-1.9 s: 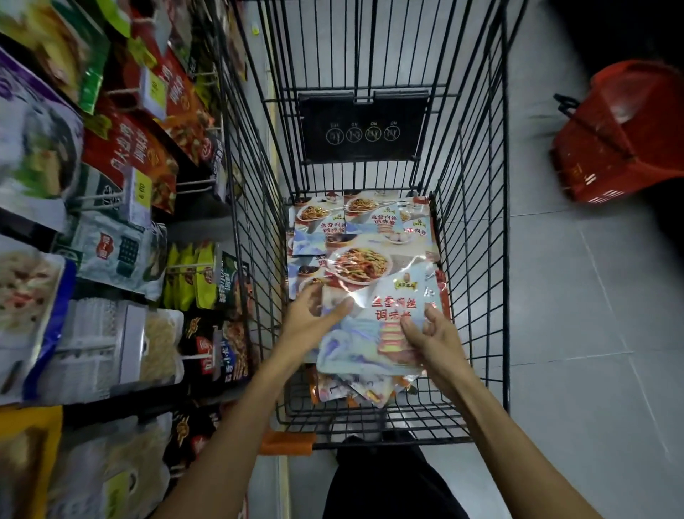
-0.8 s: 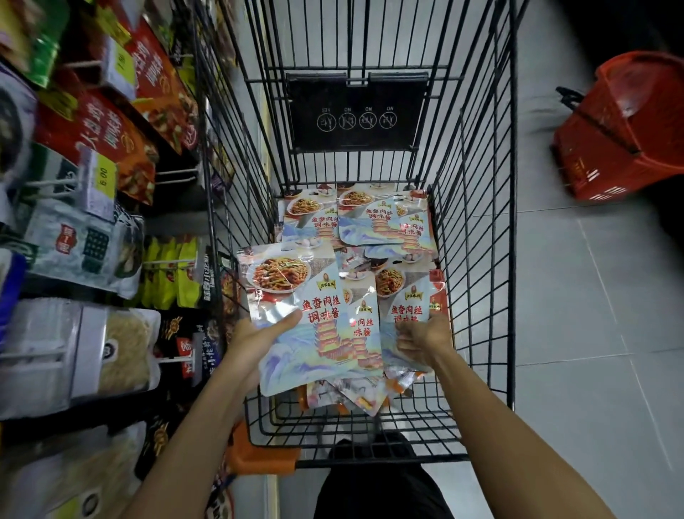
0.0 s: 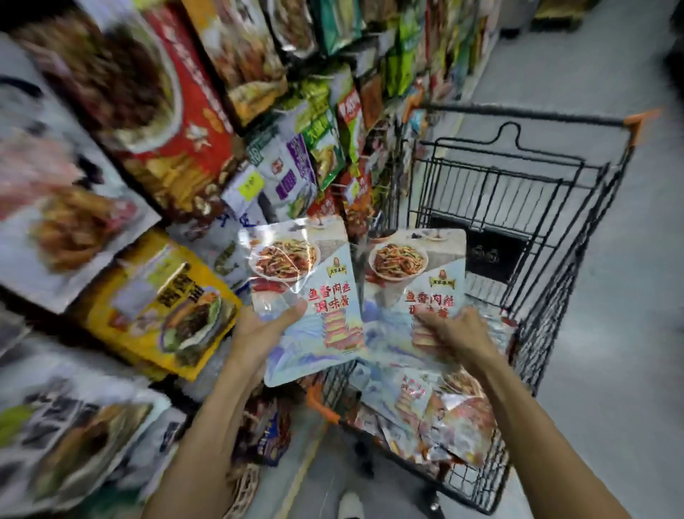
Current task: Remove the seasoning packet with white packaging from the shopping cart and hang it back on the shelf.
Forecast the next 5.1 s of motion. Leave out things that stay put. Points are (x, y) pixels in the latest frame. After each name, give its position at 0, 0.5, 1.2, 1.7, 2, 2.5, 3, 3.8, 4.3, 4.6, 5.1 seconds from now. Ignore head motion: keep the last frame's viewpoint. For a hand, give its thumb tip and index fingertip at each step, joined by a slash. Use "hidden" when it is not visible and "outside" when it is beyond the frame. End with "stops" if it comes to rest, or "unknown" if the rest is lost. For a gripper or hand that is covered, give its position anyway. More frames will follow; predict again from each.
white and blue seasoning packet: (305, 297) outside hidden hidden hidden hidden outside outside outside outside outside
white and blue seasoning packet: (414, 297) (14, 400) hidden hidden hidden hidden hidden hidden hidden hidden hidden
right hand: (414, 309)/(425, 320) (74, 409)/(121, 412) unknown

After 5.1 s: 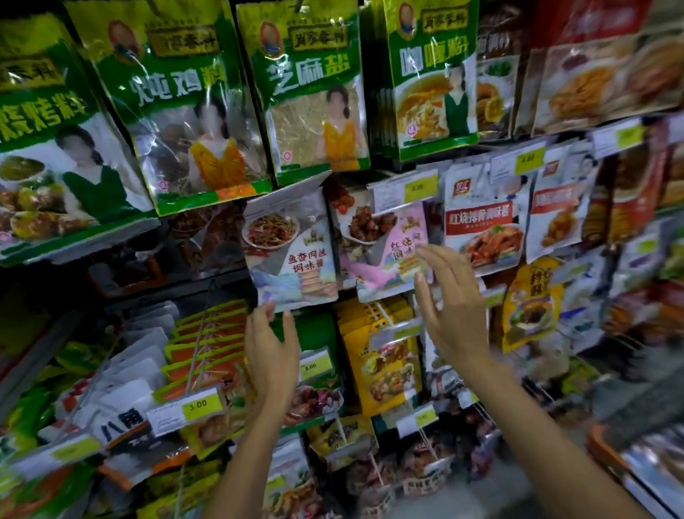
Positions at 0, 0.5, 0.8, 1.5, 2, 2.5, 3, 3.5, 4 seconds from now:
white and blue seasoning packet: hidden outside outside outside outside outside (635, 363) (643, 373) (653, 377)
white and blue seasoning packet: hidden hidden (646, 468) (646, 468) (646, 468) (657, 481) (668, 495) (660, 488) outside
left hand: (286, 310)/(276, 304) (525, 493)/(537, 512) (626, 495)/(633, 504) (651, 398)/(638, 382) (646, 404)/(636, 405) outside (636, 364)/(630, 362) (642, 370)/(643, 369) (657, 369)/(652, 370)
right hand: (419, 271)/(420, 249) outside outside outside outside outside outside (682, 482)/(682, 493) outside

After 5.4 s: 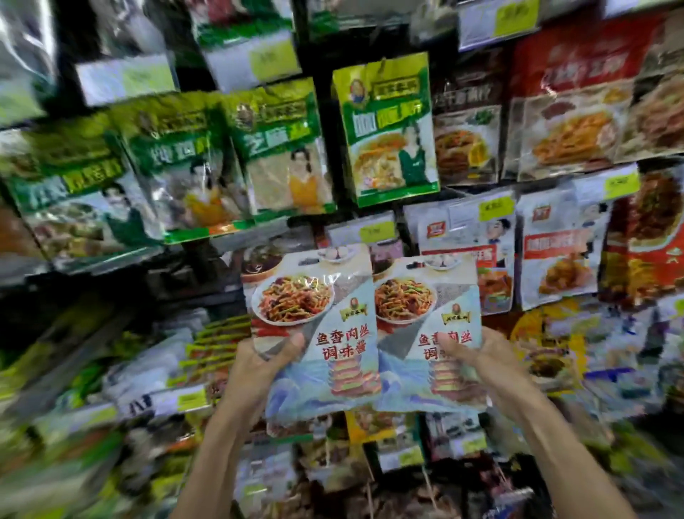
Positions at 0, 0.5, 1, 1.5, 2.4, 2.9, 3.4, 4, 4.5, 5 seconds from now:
white and blue seasoning packet: (315, 332) (271, 317) (277, 305) (277, 291) (191, 257) hidden hidden hidden hidden hidden
white and blue seasoning packet: (430, 334) (394, 337) (404, 337) (377, 342) (283, 310) (292, 312) (296, 313) (301, 288) (302, 297) (302, 297)
left hand: (301, 339)/(307, 331) (259, 320)/(267, 315) (266, 308)/(273, 303) (274, 298)/(279, 303) (126, 244)/(131, 237) (166, 119)/(142, 74) (155, 87)/(131, 48) (157, 89)/(130, 50) (243, 246)/(244, 226) (521, 474)/(527, 481)
right hand: (435, 337)/(439, 343) (389, 339)/(396, 341) (394, 338)/(399, 337) (372, 341)/(375, 340) (271, 308)/(276, 315) (285, 306)/(287, 307) (286, 306)/(290, 306) (295, 280)/(300, 290) (349, 319)/(343, 311) outside

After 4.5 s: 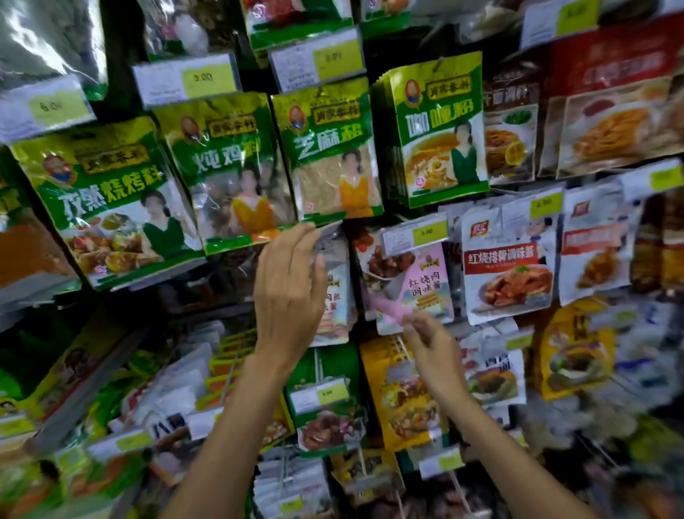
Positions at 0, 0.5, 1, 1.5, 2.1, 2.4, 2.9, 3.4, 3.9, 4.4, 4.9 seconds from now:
white and blue seasoning packet: hidden hidden outside outside outside outside outside outside outside outside (676, 377)
left hand: (313, 253)/(309, 233) (595, 476)/(600, 484) outside outside outside outside outside outside outside outside outside
right hand: (406, 325)/(398, 318) outside outside outside outside outside outside outside outside outside outside

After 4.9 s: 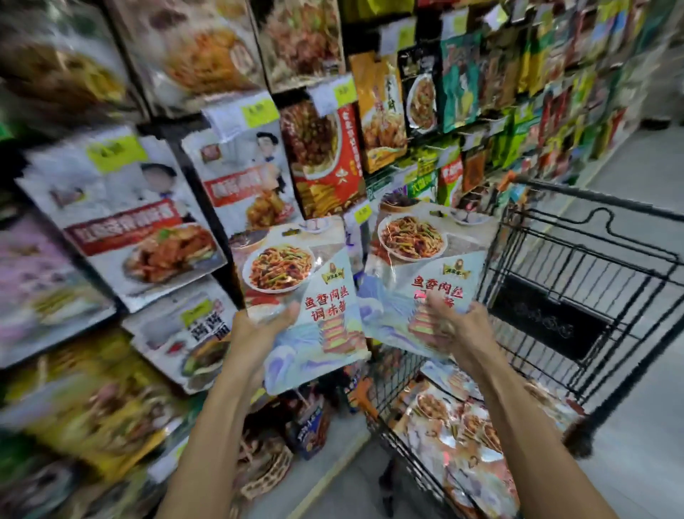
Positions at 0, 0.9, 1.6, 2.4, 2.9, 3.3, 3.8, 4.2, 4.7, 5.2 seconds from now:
white and blue seasoning packet: (301, 302) outside hidden outside outside outside outside outside outside outside
white and blue seasoning packet: (421, 276) outside outside outside outside outside hidden hidden hidden hidden
left hand: (299, 310)/(298, 300) outside unknown
right hand: (424, 296)/(421, 306) outside outside outside outside outside outside outside outside outside

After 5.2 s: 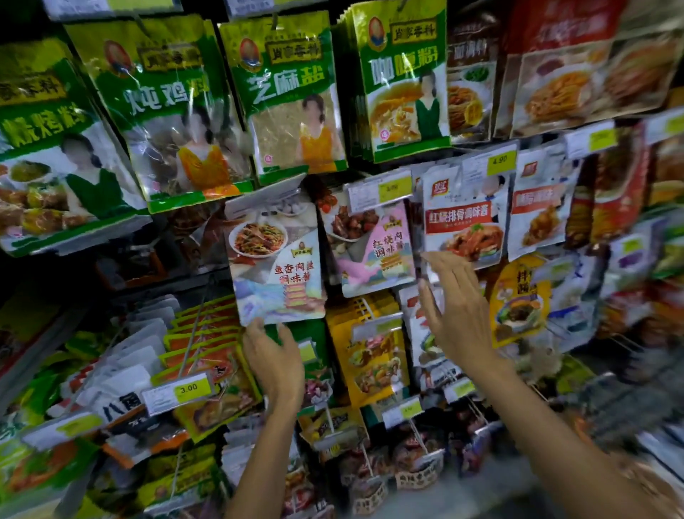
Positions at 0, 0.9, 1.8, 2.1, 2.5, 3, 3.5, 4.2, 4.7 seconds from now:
left hand: (277, 322)/(260, 319) (627, 417)/(624, 419) (664, 382)/(655, 379) (666, 380)/(662, 379) (676, 369)/(678, 360) outside outside outside outside
right hand: (422, 280)/(425, 259) outside outside outside outside outside outside outside outside

